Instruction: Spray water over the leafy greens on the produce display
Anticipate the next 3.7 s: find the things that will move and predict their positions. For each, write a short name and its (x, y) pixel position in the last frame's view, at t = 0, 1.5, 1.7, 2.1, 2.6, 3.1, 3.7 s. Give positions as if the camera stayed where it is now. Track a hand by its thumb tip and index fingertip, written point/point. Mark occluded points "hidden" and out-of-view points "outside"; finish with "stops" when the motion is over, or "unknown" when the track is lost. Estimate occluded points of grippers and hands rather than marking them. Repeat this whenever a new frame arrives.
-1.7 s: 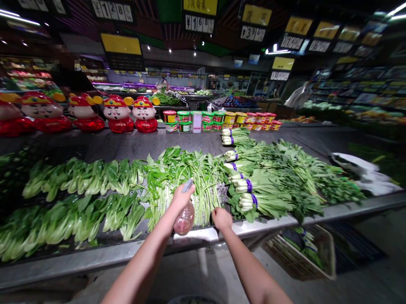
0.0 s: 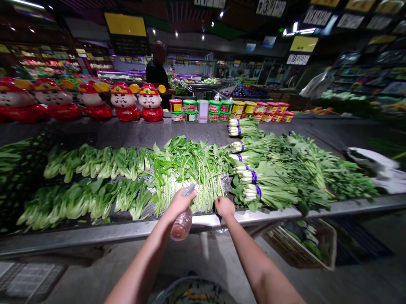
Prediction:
pink translucent spray bottle: (181, 222) (157, 258) (152, 250) (143, 237) (148, 209) (145, 212) (135, 209)
left hand: (197, 190)/(196, 194) (178, 217)/(176, 226) unknown
right hand: (218, 200)/(218, 203) (217, 199)/(218, 204) (214, 197)/(215, 202) (198, 195)/(198, 199) (190, 197)/(190, 202) stops

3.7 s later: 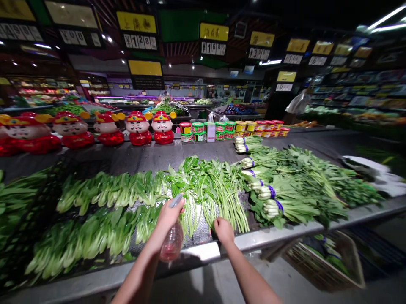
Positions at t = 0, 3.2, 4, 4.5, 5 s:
pink translucent spray bottle: (172, 239) outside outside outside outside
left hand: (184, 200)/(185, 205) (154, 253)/(154, 257) unknown
right hand: (217, 220)/(216, 226) (212, 223)/(213, 228) (179, 266)/(176, 262) (178, 263)/(176, 261) (177, 263)/(176, 262)

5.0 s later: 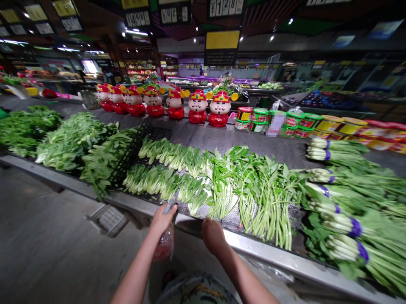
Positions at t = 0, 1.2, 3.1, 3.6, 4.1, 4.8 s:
pink translucent spray bottle: (164, 241) (154, 233) (200, 213) (202, 207) (188, 206) (172, 205)
left hand: (177, 205)/(176, 206) (161, 200)/(161, 200) (215, 186)/(212, 188) (218, 178)/(215, 185) (200, 177)/(199, 185) (182, 176)/(182, 183)

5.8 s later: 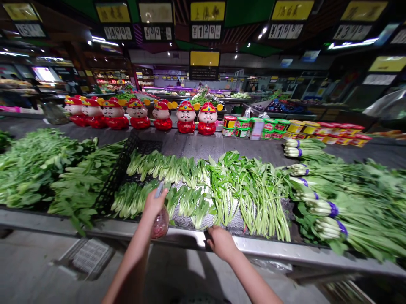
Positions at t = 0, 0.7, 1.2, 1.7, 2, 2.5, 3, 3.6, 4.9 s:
pink translucent spray bottle: (159, 220) (141, 217) (131, 211) (117, 209) (107, 209) (98, 213) (91, 243) (83, 270) (119, 270)
left hand: (167, 189)/(166, 196) (148, 186)/(149, 189) (140, 182)/(141, 185) (128, 179)/(129, 183) (119, 178)/(120, 180) (111, 183)/(111, 188) (107, 204)/(107, 212) (101, 226)/(99, 234) (134, 223)/(136, 228)
right hand: (210, 241)/(210, 237) (191, 241)/(188, 231) (186, 238)/(184, 232) (176, 239)/(174, 229) (172, 238)/(171, 231) (174, 238)/(172, 231) (174, 237)/(173, 232) (173, 236)/(173, 232) (188, 239)/(188, 229)

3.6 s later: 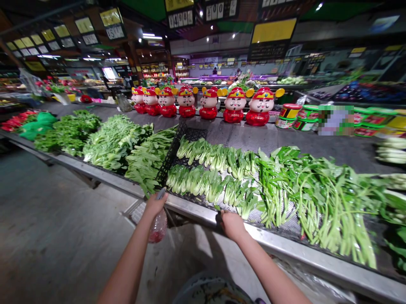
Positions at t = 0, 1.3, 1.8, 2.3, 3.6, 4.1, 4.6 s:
pink translucent spray bottle: (157, 224) (183, 232) hidden hidden (232, 247) (245, 254) (260, 245)
left hand: (167, 194)/(165, 201) (193, 199)/(192, 204) unknown
right hand: (225, 220)/(223, 215) (240, 226)/(237, 216) (241, 229)/(238, 218) (242, 228)/(239, 221) (282, 242)/(276, 227) (295, 247)/(288, 231) (306, 247)/(298, 233)

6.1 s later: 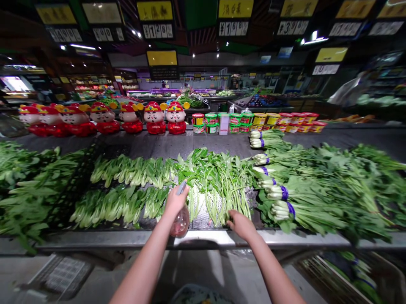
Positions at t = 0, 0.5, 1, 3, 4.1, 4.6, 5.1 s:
pink translucent spray bottle: (180, 220) (195, 219) (200, 223) hidden (230, 227) (229, 237) (224, 254)
left hand: (188, 186)/(188, 190) (202, 188)/(202, 194) (207, 192)/(205, 197) unknown
right hand: (230, 221)/(228, 211) (237, 214)/(236, 206) (237, 216)/(236, 209) (253, 217)/(254, 223) stops

